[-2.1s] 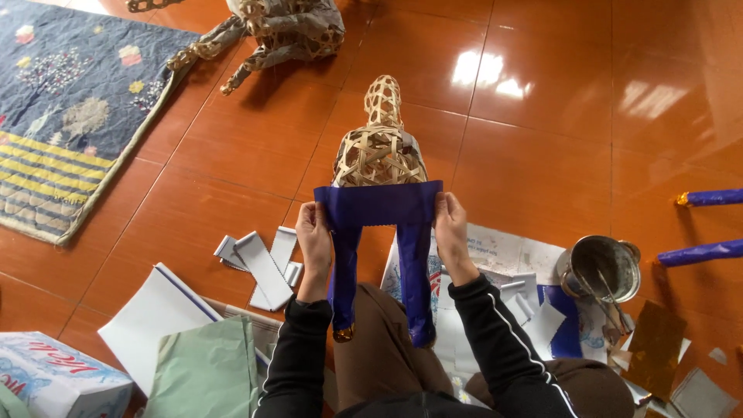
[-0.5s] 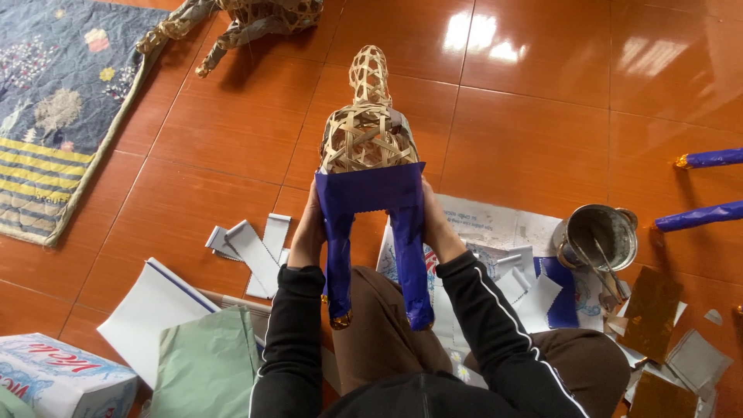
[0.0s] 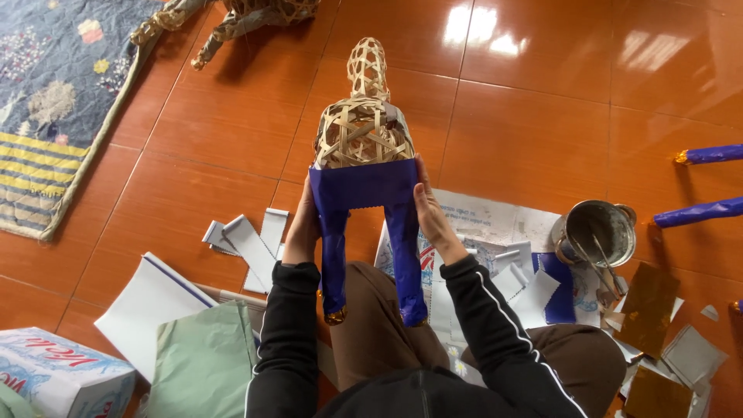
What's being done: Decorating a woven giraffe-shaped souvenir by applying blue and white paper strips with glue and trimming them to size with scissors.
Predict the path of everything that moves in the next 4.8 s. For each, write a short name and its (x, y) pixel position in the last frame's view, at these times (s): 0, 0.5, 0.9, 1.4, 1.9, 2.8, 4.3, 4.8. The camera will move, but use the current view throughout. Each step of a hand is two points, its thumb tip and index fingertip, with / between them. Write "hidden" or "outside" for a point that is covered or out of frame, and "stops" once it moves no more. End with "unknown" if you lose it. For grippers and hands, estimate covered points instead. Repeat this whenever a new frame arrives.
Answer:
blue and white paper strip: (365, 186) (365, 189) (348, 167) stops
blue and white paper strip: hidden hidden hidden (455, 265) (458, 265) (444, 267) (439, 255) (441, 256)
thin glue brush stick: (586, 258) (586, 258) (586, 258) (586, 258) (586, 258) (572, 259) (460, 311) (466, 268)
left hand: (278, 170)/(307, 169) (286, 166)/(312, 163) (282, 227)/(307, 221) (420, 318)/(433, 310) (445, 288)/(442, 288) (433, 281)/(429, 280) stops
right hand: (418, 181)/(415, 154) (419, 186)/(417, 158) (439, 268)/(442, 260) (452, 312)/(450, 301) (445, 305)/(448, 292) (564, 282)/(571, 275) (488, 340)/(475, 328) (486, 296)/(477, 283)

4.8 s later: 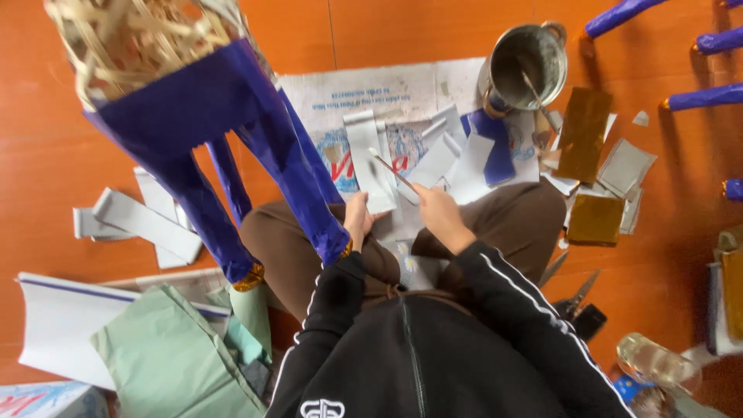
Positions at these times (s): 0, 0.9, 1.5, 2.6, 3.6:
blue and white paper strip: (370, 163) (377, 185) (413, 214) (123, 136) (144, 134)
thin glue brush stick: (395, 173) (525, 132) (499, 125) stops
left hand: (366, 191)/(363, 190) (370, 196)/(369, 182) (408, 220)/(397, 194) (49, 177)/(27, 141) (80, 177)/(81, 136)
right hand: (421, 197)/(410, 185) (510, 165)/(520, 140) (423, 210)/(418, 208) (216, 100)/(184, 77) (215, 111)/(198, 73)

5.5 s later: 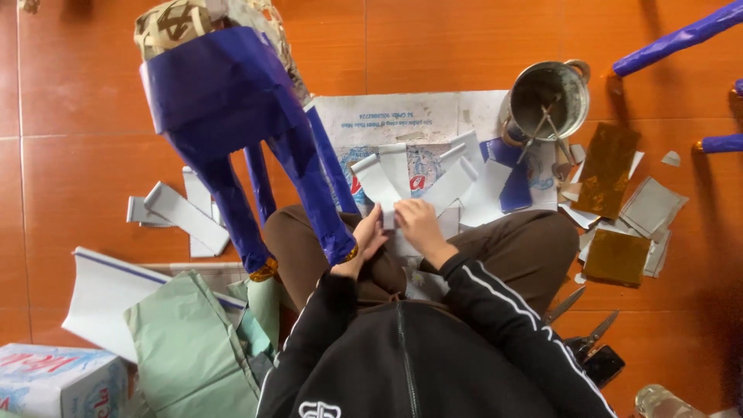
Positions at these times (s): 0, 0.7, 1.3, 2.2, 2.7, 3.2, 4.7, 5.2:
blue and white paper strip: (378, 189) (404, 207) (392, 191) (391, 184) (393, 182) (391, 170) (403, 189) (405, 198)
thin glue brush stick: (533, 135) (533, 135) (553, 126) (474, 169) (412, 165) (408, 232) (527, 134) (527, 134)
left hand: (378, 201)/(382, 210) (399, 225)/(397, 228) (386, 202)/(388, 205) (383, 201)/(379, 202) (388, 206)/(384, 204) (383, 196)/(381, 197) (396, 192)/(398, 189) (404, 210)/(392, 190)
right hand: (393, 214)/(390, 207) (407, 175)/(416, 160) (540, 161)/(554, 140) (469, 173)/(465, 172) (433, 194)/(423, 179) (439, 252)/(429, 244) (468, 182)/(466, 166) (414, 205)/(408, 193)

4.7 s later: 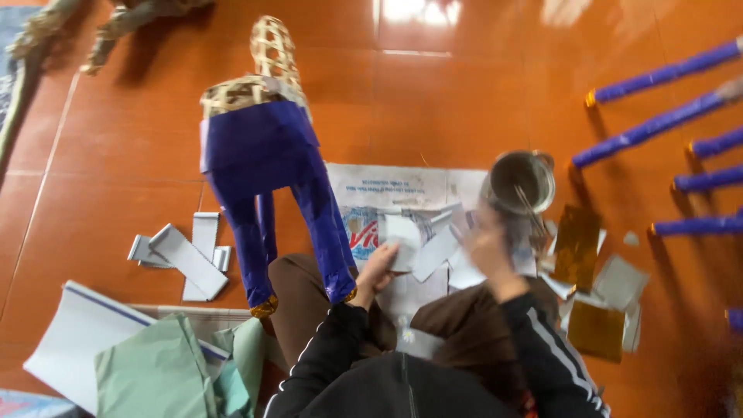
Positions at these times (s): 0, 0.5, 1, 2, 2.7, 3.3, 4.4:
blue and white paper strip: (402, 240) (404, 239) (294, 171) (232, 109) (229, 117) (237, 117) (238, 100)
left hand: (395, 242)/(397, 240) (403, 250)/(394, 231) (226, 199)/(223, 201) (179, 128)/(178, 107) (184, 140)/(190, 117) (188, 139)/(193, 121) (217, 228)/(215, 202)
right hand: (460, 232)/(459, 217) (412, 246)/(407, 235) (348, 155)/(345, 153) (283, 100)/(285, 110) (269, 111)/(260, 90) (288, 112)/(281, 86) (312, 206)/(302, 199)

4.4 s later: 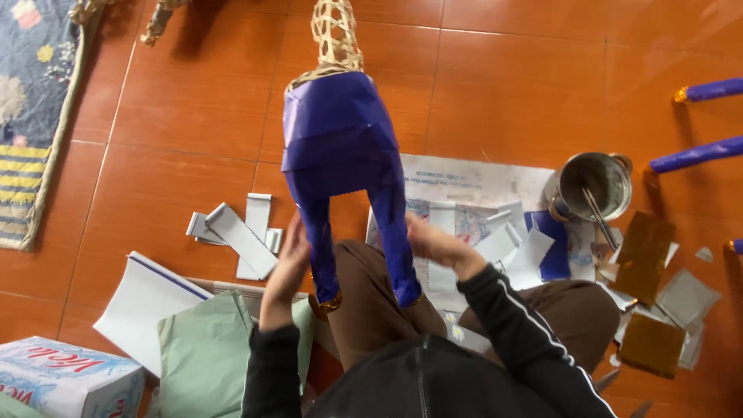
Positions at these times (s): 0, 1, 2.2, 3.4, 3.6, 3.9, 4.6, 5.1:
woven bamboo animal figure with blue legs: (340, 139) (414, 114) (421, 129) (439, 103) stops
blue and white paper strip: (442, 238) (442, 238) (442, 238) (429, 253) (430, 249) (432, 258) (435, 254) (432, 252)
thin glue brush stick: (594, 214) (594, 214) (594, 214) (594, 214) (592, 201) (600, 211) (551, 235) (469, 264)
left hand: (309, 238)/(300, 207) (373, 188)/(379, 194) (405, 200)/(393, 191) (410, 279)/(416, 278) (420, 289)/(411, 281) (410, 283)/(399, 276) (428, 304)/(425, 280) (426, 276)/(425, 277)
right hand: (404, 221)/(386, 208) (449, 231)/(450, 211) (433, 224)/(433, 205) (460, 265)/(464, 263) (558, 213)/(560, 213) (587, 222)/(590, 222) (541, 243)/(526, 242) (477, 273)/(472, 267)

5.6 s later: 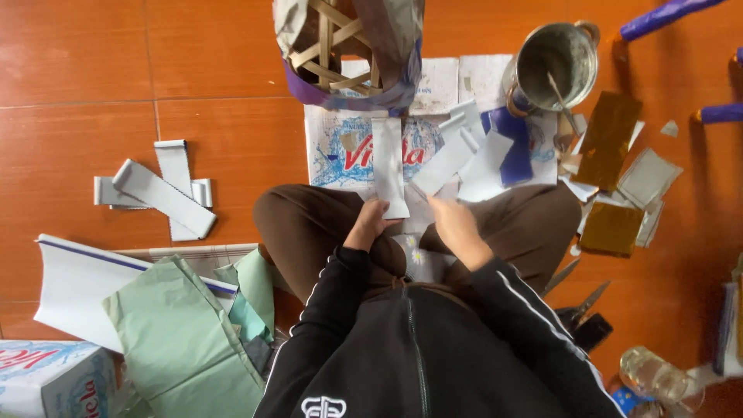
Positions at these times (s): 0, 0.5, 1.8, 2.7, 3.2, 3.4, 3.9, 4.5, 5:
blue and white paper strip: (389, 168) (392, 158) (398, 202) (341, 177) (325, 132) (334, 135) (339, 127) (342, 125) (349, 128)
thin glue brush stick: (419, 192) (446, 210) (578, 144) (569, 135) stops
left hand: (390, 200)/(384, 198) (389, 186)/(380, 188) (389, 208)/(390, 205) (278, 172)/(275, 170) (246, 94)/(253, 69) (250, 77)/(263, 53) (261, 76)/(274, 70) (273, 77)/(287, 56) (302, 110)/(275, 65)
right hand: (438, 209)/(427, 197) (470, 237)/(454, 228) (486, 157)/(497, 149) (419, 157)/(420, 150) (416, 89)/(400, 103) (410, 85)/(393, 94) (409, 76)/(396, 86) (410, 61)/(412, 21) (395, 123)/(415, 58)

